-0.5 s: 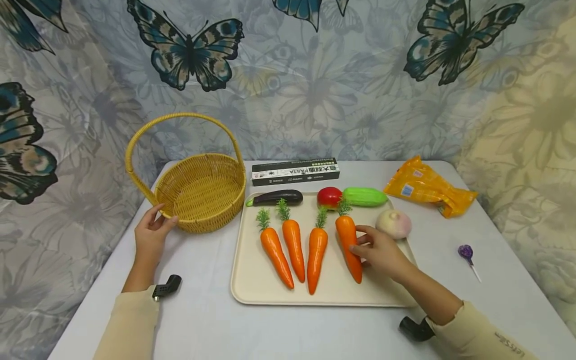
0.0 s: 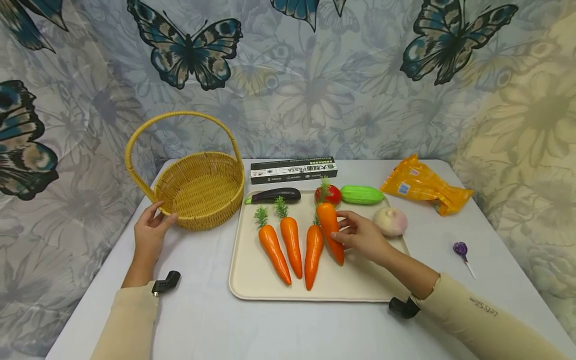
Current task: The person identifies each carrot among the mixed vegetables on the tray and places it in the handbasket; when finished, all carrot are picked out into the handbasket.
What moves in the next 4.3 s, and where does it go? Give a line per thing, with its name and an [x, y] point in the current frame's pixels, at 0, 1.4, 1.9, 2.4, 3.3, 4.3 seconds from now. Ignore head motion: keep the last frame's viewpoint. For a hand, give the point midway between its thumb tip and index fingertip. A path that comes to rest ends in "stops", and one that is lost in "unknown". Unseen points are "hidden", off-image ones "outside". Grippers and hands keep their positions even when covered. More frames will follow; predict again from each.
orange toy carrot: [330, 229] [257, 195] [216, 180] [190, 183] [189, 194] [188, 203]
right hand: [340, 226] [264, 192] [224, 178] [199, 178] [198, 193] [203, 190]

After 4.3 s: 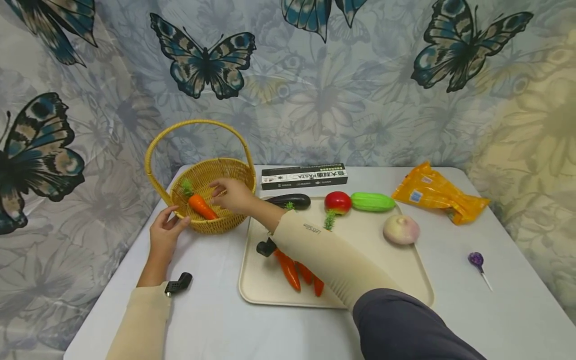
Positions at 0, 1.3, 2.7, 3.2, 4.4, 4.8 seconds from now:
orange toy carrot: [319, 283] [319, 283] [316, 262] [316, 253] [263, 215] [244, 201]
right hand: [216, 194] [314, 226] [326, 247] [327, 242] [269, 204] [250, 192]

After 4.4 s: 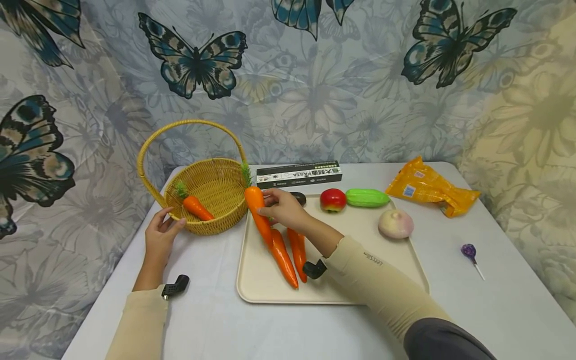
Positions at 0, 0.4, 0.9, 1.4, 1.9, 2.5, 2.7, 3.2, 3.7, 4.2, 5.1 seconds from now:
orange toy carrot: [259, 214] [239, 200] [216, 185] [208, 193] [209, 196] [212, 199] stops
right hand: [265, 203] [245, 192] [222, 176] [216, 185] [216, 189] [218, 189] [224, 188] [255, 193] [277, 205] [298, 219] [307, 238]

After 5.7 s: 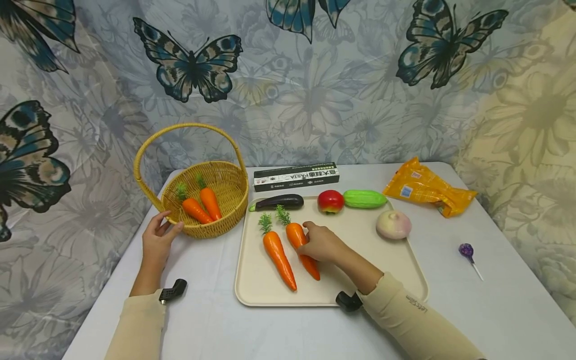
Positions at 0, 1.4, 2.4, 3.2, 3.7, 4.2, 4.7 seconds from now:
orange toy carrot: [301, 248] [267, 220] [232, 194] [218, 184] [216, 190] [215, 194] [223, 196]
right hand: [309, 239] [272, 216] [238, 189] [225, 178] [228, 183] [226, 188] [223, 190]

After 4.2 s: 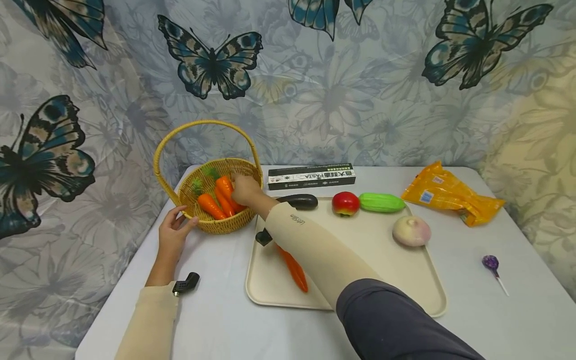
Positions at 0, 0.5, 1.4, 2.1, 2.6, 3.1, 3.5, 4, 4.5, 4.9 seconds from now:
orange toy carrot: [293, 267] [293, 267] [293, 267] [293, 267] [288, 261] [288, 262] [286, 260] [279, 239] [271, 217] [265, 205]
right hand: [241, 186] [238, 188] [277, 215] [297, 243] [297, 249] [297, 255] [294, 253] [288, 234] [279, 213] [273, 200]

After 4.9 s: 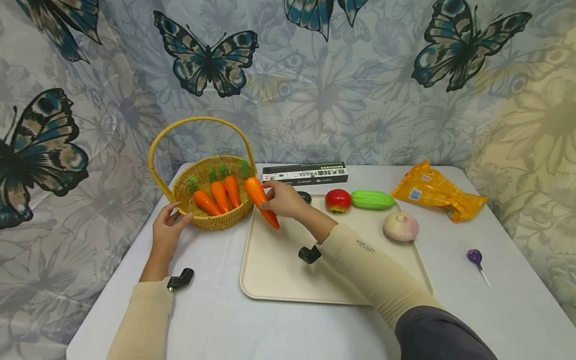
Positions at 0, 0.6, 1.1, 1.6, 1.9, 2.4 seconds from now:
orange toy carrot: [261, 200] [248, 178] [237, 167] [235, 175] [238, 176] [238, 183]
right hand: [268, 197] [256, 176] [245, 163] [246, 170] stops

